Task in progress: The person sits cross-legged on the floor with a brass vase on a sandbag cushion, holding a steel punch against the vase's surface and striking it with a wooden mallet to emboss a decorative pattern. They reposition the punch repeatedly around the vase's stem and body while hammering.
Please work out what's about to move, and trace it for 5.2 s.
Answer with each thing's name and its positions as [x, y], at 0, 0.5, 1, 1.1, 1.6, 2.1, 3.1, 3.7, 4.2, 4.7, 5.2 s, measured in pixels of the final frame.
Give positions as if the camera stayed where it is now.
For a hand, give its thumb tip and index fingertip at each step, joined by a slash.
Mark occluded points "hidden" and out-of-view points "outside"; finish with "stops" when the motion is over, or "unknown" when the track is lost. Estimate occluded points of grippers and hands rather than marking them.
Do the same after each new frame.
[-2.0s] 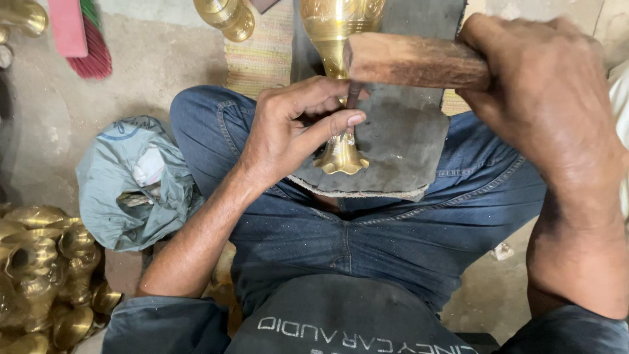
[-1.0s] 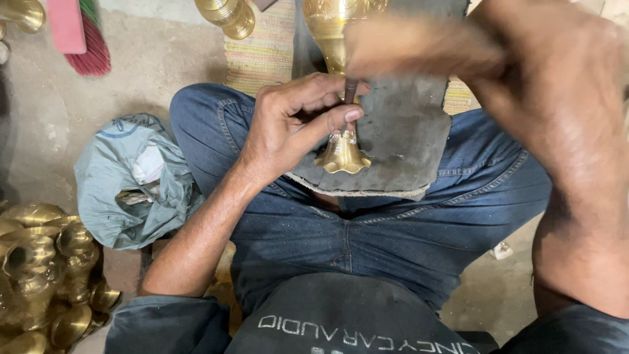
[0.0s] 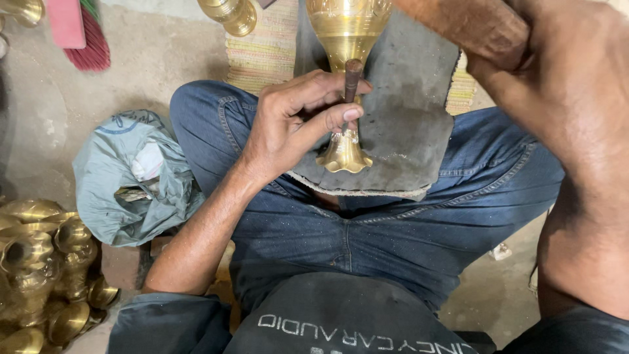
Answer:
wooden mallet: [477, 24] [452, 26] [381, 158] [360, 178] [342, 185] [343, 179] [448, 41] [443, 63] [448, 52] [454, 41] [461, 30]
steel punch: [351, 90] [355, 88] [294, 72] [275, 69] [320, 83] [339, 83] [357, 90] stops
engraved brass vase: [347, 41] [347, 41] [347, 41] [347, 43] [346, 36] [343, 25] [348, 33] stops
left hand: [354, 117]/[360, 86] [354, 116]/[358, 87] [305, 82]/[303, 57] [288, 77]/[284, 54] [329, 95]/[326, 65] [350, 102]/[349, 71] [361, 113]/[354, 81] stops
right hand: [471, 56]/[483, 18] [473, 72]/[493, 58] [377, 178]/[393, 138] [366, 196]/[381, 161] [364, 188]/[357, 162] [364, 168]/[361, 153] [465, 76]/[478, 30] [470, 81]/[491, 52] [463, 81]/[486, 52] [459, 87]/[479, 56] [456, 70]/[487, 36]

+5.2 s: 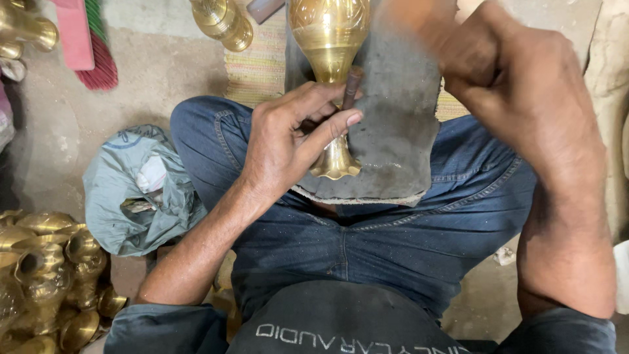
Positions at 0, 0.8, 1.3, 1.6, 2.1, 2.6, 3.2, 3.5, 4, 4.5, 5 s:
wooden mallet: [447, 37] [427, 65] [430, 57] [447, 32] [453, 21] [435, 34] [462, 15] [413, 51] [413, 48] [405, 40] [460, 15]
steel punch: [349, 98] [347, 98] [344, 97] [342, 99] [341, 97] [338, 95] [335, 96] [332, 96] [334, 101] [330, 99] [329, 103]
left hand: [353, 120]/[346, 91] [351, 120]/[345, 91] [350, 118]/[346, 85] [349, 122]/[344, 88] [347, 118]/[342, 83] [348, 115]/[344, 85] [345, 116]/[344, 86] [344, 115]/[340, 89] stops
right hand: [446, 76]/[473, 42] [456, 84]/[470, 51] [467, 67]/[482, 39] [459, 74]/[476, 39] [455, 62]/[482, 33] [455, 66]/[474, 38] [444, 51]/[469, 27] [455, 61]/[463, 33] [450, 54]/[466, 36] [444, 54]/[455, 34] [458, 44]/[468, 24]

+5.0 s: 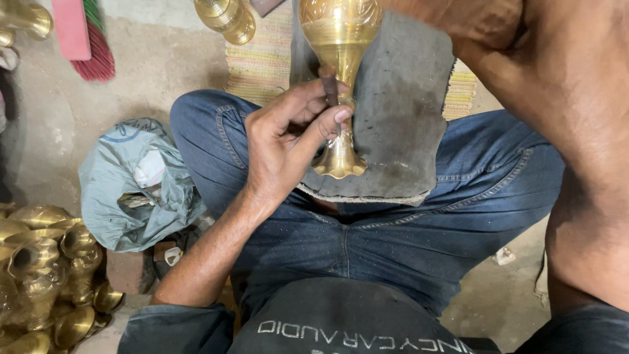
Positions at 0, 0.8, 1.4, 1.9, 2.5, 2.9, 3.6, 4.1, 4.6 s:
wooden mallet: [467, 14] [412, 42] [449, 23] [428, 50] [427, 43] [473, 16] [405, 47] [382, 163] [353, 166]
steel punch: [332, 100] [339, 94] [345, 98] [346, 98] [333, 103] [330, 106] [337, 99] [231, 111] [257, 126]
left hand: [343, 112]/[339, 85] [349, 113]/[344, 84] [353, 118]/[349, 87] [354, 116]/[348, 85] [341, 120]/[338, 96] [341, 123]/[337, 97] [348, 120]/[342, 95] [248, 111]/[240, 101] [270, 129]/[264, 119]
right hand: [464, 43]/[475, 23] [442, 58]/[464, 32] [448, 53]/[467, 10] [453, 55]/[488, 46] [446, 66]/[463, 36] [444, 45]/[467, 13] [439, 57]/[463, 32] [381, 162]/[393, 145] [372, 180]/[369, 151]

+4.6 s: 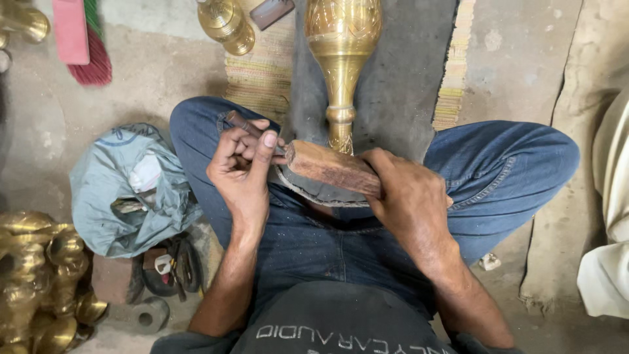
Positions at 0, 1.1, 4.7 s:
wooden mallet: [349, 173] [365, 163] [424, 135]
right hand: [367, 187]/[365, 158] [360, 184]/[377, 160] [391, 157]/[404, 143]

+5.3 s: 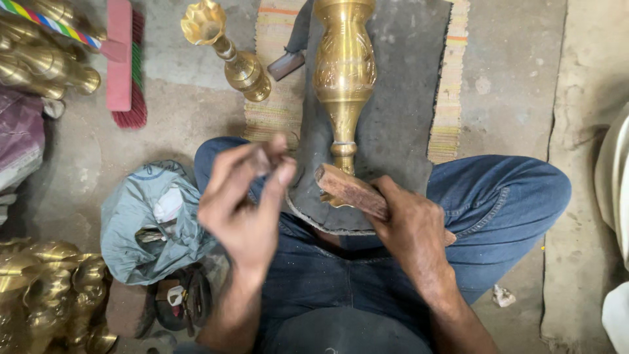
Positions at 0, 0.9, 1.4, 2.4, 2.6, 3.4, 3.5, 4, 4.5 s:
wooden mallet: [362, 197] [410, 78] [349, 222] [430, 103] [424, 78] [466, 66] [429, 87] [424, 87] [457, 77]
steel punch: [263, 163] [311, 101] [301, 100] [343, 101] [350, 105] [351, 103] [350, 105] [350, 105] [354, 100]
engraved brass vase: [344, 94] [344, 94] [340, 92] [343, 76] stops
left hand: [287, 173]/[275, 151] [322, 111]/[310, 94] [310, 102]/[306, 83] [349, 122]/[350, 91] [351, 125]/[349, 96] [352, 123]/[348, 93] [352, 123]/[347, 95] [353, 123]/[351, 92] [354, 121]/[352, 89]
right hand: [366, 209]/[375, 188] [427, 112]/[429, 59] [362, 207]/[335, 193] [435, 143]/[447, 91] [446, 115]/[453, 62] [456, 89]/[480, 79] [455, 93]/[473, 84] [456, 107]/[476, 90] [447, 99]/[476, 90]

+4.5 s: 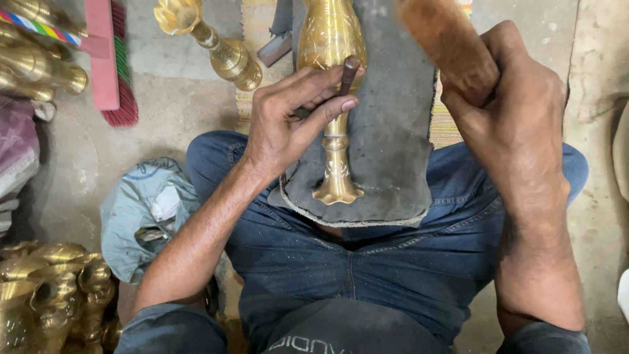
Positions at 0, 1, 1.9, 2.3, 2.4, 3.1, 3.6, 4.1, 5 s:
wooden mallet: [457, 51] [444, 56] [429, 61] [464, 50] [430, 61] [372, 22] [399, 11] [424, 12] [408, 40]
steel punch: [346, 84] [348, 83] [349, 84] [348, 84] [347, 83] [299, 73] [332, 73] stops
left hand: [348, 107]/[344, 72] [348, 107]/[345, 71] [349, 106]/[346, 70] [349, 105]/[347, 72] [349, 104]/[349, 72] [312, 88]/[305, 56] [340, 93]/[331, 59] stops
right hand: [447, 77]/[479, 65] [464, 88]/[485, 72] [458, 95]/[481, 81] [464, 96]/[482, 79] [461, 90]/[482, 75] [348, 75]/outside [408, 43]/outside [435, 39]/outside [430, 55]/[446, 18]

